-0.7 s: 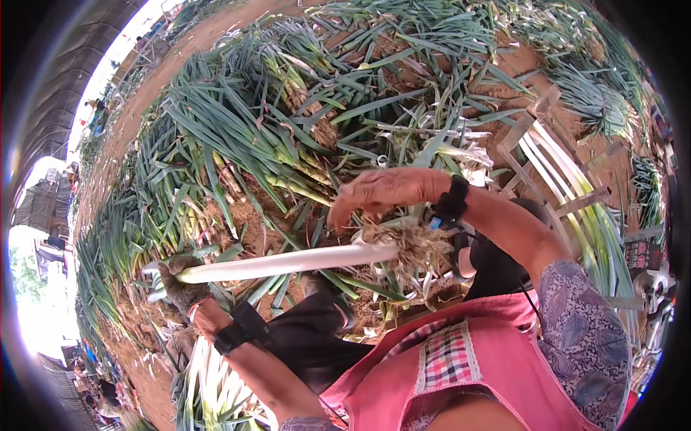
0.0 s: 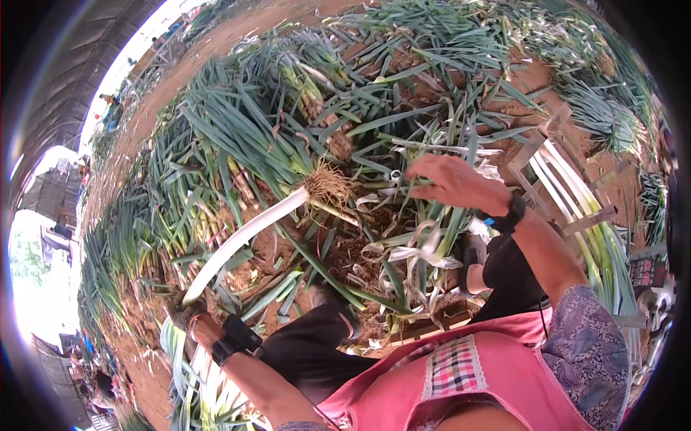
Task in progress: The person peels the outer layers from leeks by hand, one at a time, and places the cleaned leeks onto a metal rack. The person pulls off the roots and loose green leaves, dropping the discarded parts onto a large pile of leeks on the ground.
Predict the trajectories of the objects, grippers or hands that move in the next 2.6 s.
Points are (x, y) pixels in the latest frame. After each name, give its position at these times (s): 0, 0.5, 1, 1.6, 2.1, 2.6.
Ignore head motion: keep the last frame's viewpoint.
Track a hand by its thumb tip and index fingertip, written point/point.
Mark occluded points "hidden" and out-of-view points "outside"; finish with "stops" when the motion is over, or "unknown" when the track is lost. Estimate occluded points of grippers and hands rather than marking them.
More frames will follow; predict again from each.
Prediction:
peeled leek with white stalk and green leaves: (232, 246) (245, 238) (237, 243) (266, 212) hidden hidden
left hand: (166, 301)/(172, 299) (182, 272)/(183, 269) (169, 280)/(177, 284) (184, 251)/(197, 234) (372, 235)/(372, 228) (356, 205)/(352, 211)
right hand: (418, 195)/(412, 174) (345, 209)/(340, 229) (636, 251)/(628, 274) (360, 288)/(348, 242) unknown

